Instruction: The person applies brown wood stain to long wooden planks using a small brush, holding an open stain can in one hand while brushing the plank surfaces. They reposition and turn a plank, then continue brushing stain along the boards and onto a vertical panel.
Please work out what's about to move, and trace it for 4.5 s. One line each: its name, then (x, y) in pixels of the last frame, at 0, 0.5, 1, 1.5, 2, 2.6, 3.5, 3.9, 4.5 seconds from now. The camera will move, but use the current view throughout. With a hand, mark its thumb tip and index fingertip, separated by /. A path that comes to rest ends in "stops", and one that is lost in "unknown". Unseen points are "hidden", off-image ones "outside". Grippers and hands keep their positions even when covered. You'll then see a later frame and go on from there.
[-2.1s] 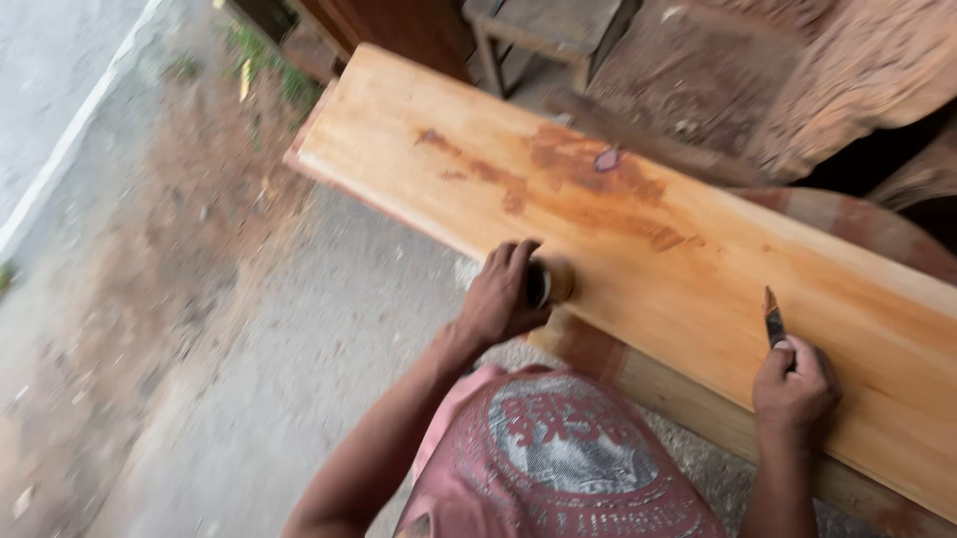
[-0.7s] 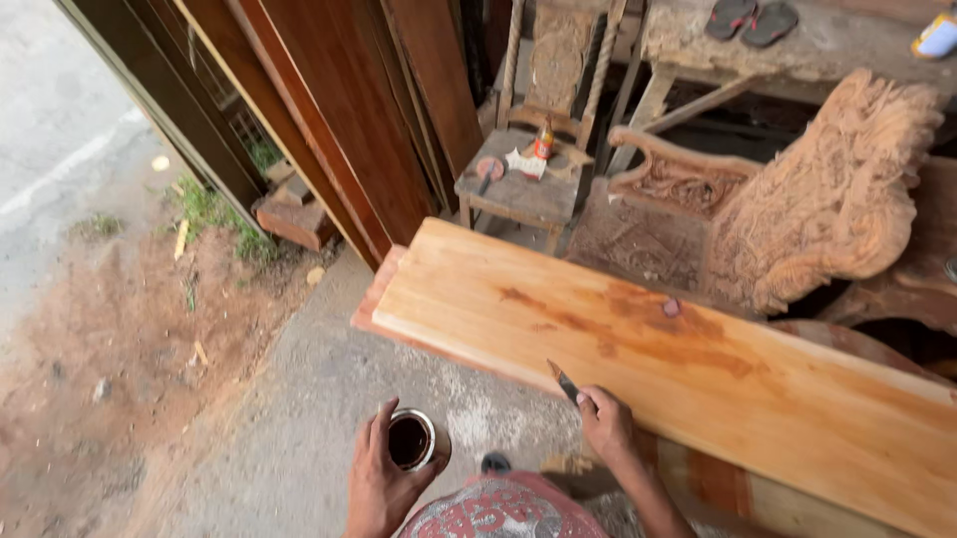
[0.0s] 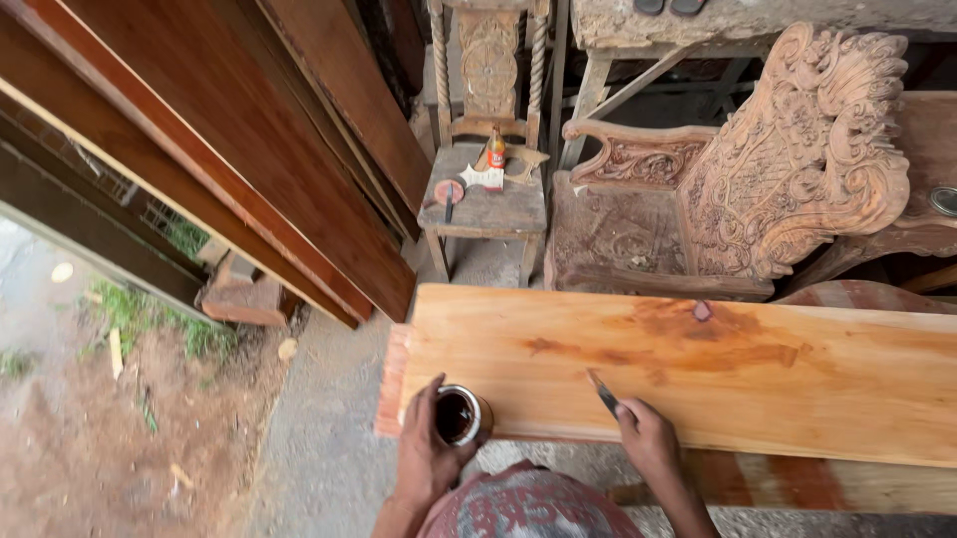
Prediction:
open can of brown wood stain: (461, 415) (450, 390) (541, 398) (610, 423) (567, 405) (440, 397) (451, 394) (453, 390) (439, 387)
small blade-like stain brush: (606, 395) (572, 418) (624, 417) (698, 417) (669, 425) (622, 413) (559, 378) (552, 381) (544, 375)
left hand: (482, 441)/(438, 378) (461, 423)/(449, 349) (548, 428)/(542, 354) (626, 445)/(599, 376) (582, 424)/(554, 359) (462, 411)/(412, 363) (476, 412)/(429, 360) (473, 405)/(437, 355) (458, 401)/(423, 352)
right hand: (619, 406)/(619, 402) (585, 437)/(590, 431) (639, 436)/(639, 431) (714, 437)/(712, 434) (681, 446)/(680, 437) (636, 431)/(640, 419) (577, 391)/(565, 374) (570, 394)/(555, 379) (556, 394)/(543, 378)

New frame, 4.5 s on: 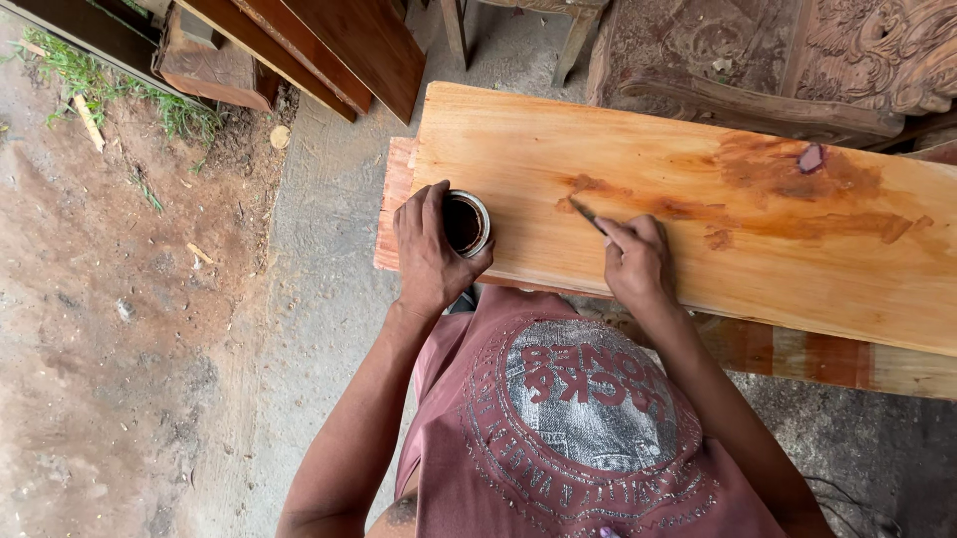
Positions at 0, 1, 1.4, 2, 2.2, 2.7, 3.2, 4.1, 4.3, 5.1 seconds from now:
open can of brown wood stain: (464, 224) (458, 228) (460, 226) (458, 226) (456, 223) (436, 224) (447, 237) (588, 359) (577, 367) (518, 287)
small blade-like stain brush: (591, 217) (595, 235) (601, 248) (617, 246) (624, 239) (623, 260) (652, 347) (625, 363) (617, 367) (655, 292)
left hand: (484, 241)/(444, 180) (479, 242)/(437, 184) (482, 241)/(440, 184) (478, 244)/(438, 183) (476, 246)/(433, 181) (463, 250)/(402, 200) (472, 268)/(433, 199) (576, 387)/(580, 323) (578, 393)/(565, 334) (512, 325)/(500, 251)
right hand: (602, 240)/(589, 219) (616, 253)/(606, 233) (633, 262)/(620, 241) (631, 258)/(630, 248) (634, 252)/(634, 243) (635, 273)/(635, 265) (654, 375)/(662, 355) (607, 372)/(605, 358) (653, 373)/(650, 365) (669, 319)/(667, 294)

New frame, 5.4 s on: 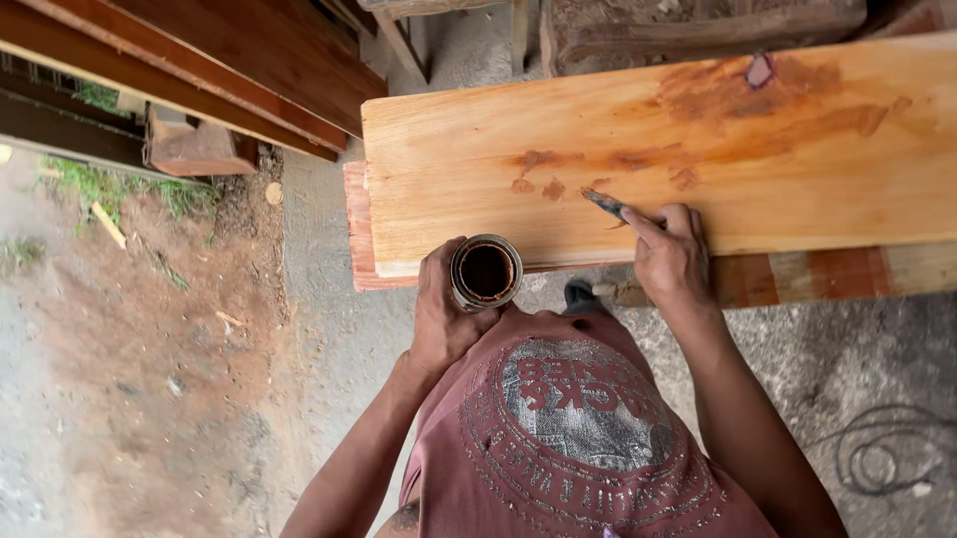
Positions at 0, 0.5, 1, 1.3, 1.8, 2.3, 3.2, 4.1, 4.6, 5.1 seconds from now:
open can of brown wood stain: (486, 272) (511, 291) (503, 309) (510, 299) (518, 287) (524, 279) (526, 301) (518, 296) (463, 250) (388, 252)
small blade-like stain brush: (609, 205) (589, 197) (580, 183) (583, 194) (608, 197) (636, 199) (620, 221) (628, 196) (610, 192) (613, 213)
left hand: (495, 304)/(459, 238) (547, 314)/(480, 275) (547, 325)/(478, 299) (551, 318)/(480, 288) (559, 309)/(491, 273) (564, 302)/(492, 264) (561, 319)/(497, 288) (555, 316)/(491, 282) (497, 283)/(442, 228) (422, 282)/(363, 224)
right hand: (645, 231)/(628, 213) (628, 210)/(612, 201) (610, 194)/(592, 183) (612, 192)/(593, 180) (628, 197)/(611, 185) (663, 209)/(652, 195) (655, 238)/(637, 225) (656, 206)/(642, 190) (632, 224)/(625, 199) (623, 250)/(619, 227)

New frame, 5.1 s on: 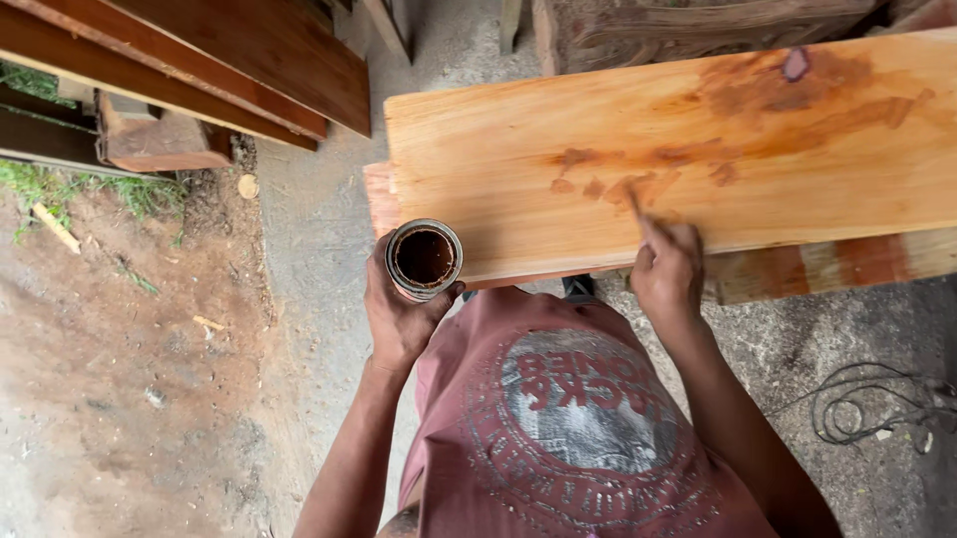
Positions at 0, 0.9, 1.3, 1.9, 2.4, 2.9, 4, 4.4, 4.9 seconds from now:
open can of brown wood stain: (423, 259) (361, 297) (374, 287) (451, 255) (551, 286) (576, 242) (575, 251) (577, 250) (616, 247)
small blade-like stain brush: (636, 206) (498, 224) (515, 229) (653, 275) (723, 305) (707, 234) (661, 154) (664, 198) (658, 223)
left hand: (458, 287)/(396, 231) (402, 316)/(334, 276) (413, 312)/(347, 266) (482, 292)/(434, 229) (581, 318)/(530, 257) (587, 279)/(553, 211) (585, 293)/(562, 208) (575, 289)/(557, 209) (599, 283)/(608, 201)
right hand: (647, 243)/(642, 220) (532, 241)/(520, 223) (550, 250)/(537, 229) (660, 311)/(663, 292) (731, 328)/(733, 307) (721, 268)/(719, 244) (698, 182)/(688, 156) (699, 228)/(686, 204) (640, 273)/(632, 252)

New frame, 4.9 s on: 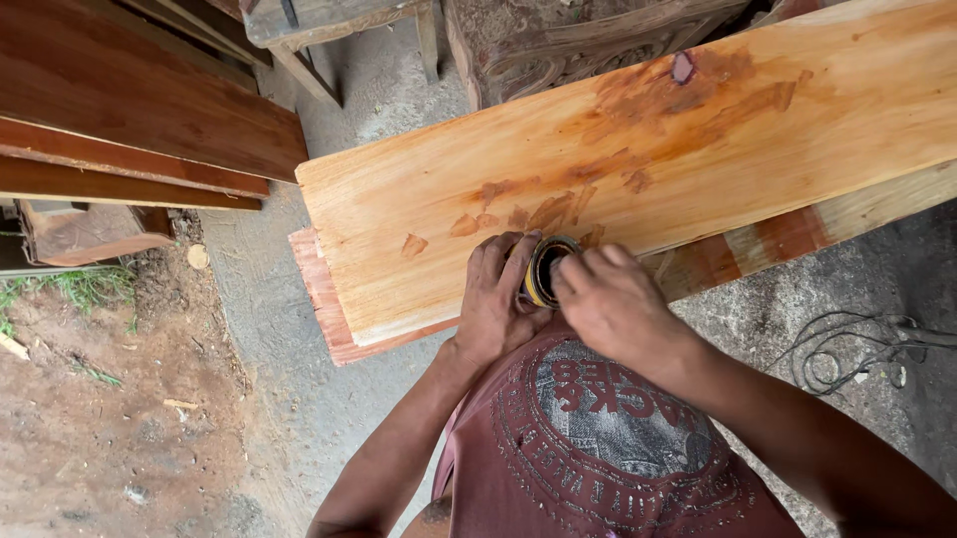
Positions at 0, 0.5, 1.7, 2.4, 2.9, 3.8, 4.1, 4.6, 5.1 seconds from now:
open can of brown wood stain: (550, 272) (541, 264) (526, 275) stops
small blade-like stain brush: (586, 241) (583, 271) (684, 148) (671, 135) (688, 147) (656, 140) (674, 102) (608, 151) (628, 139)
right hand: (579, 294)/(567, 275) (635, 280)/(622, 261) (707, 179)/(699, 156) (679, 162)/(676, 142) (700, 156)/(705, 152) (674, 141)/(672, 132) (678, 129)/(678, 98) (633, 171)/(626, 147) (644, 172)/(633, 146)

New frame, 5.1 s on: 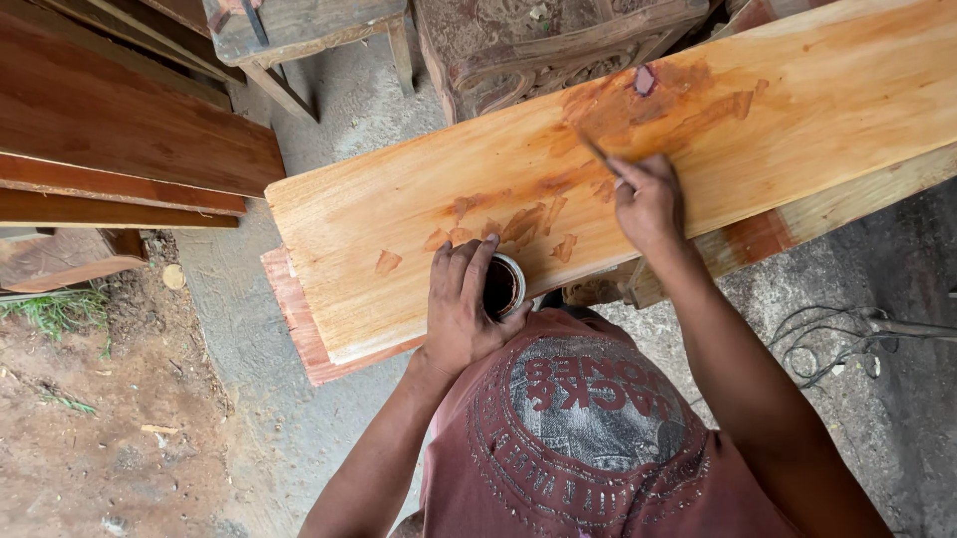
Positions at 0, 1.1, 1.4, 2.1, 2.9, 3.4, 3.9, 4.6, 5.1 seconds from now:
open can of brown wood stain: (499, 284) (484, 292) (465, 283) (686, 322) (741, 182) (721, 185) (724, 189) (654, 220) (664, 228)
small blade-like stain brush: (595, 149) (573, 238) (660, 278) (811, 351) (873, 219) (740, 109) (735, 123) (699, 137) (722, 110)
left hand: (525, 307)/(490, 237) (502, 328)/(458, 247) (497, 315)/(444, 254) (702, 352)/(672, 293) (768, 211)/(720, 165) (740, 213)/(690, 164) (737, 216)/(699, 165) (700, 232)/(618, 206) (694, 245)/(627, 213)
right hand: (613, 181)/(601, 156) (601, 266)/(593, 241) (679, 310)/(675, 289) (817, 387)/(812, 372) (888, 247)/(879, 226) (776, 125)/(756, 110) (769, 134)/(750, 124) (739, 145)/(716, 134) (750, 134)/(731, 117)

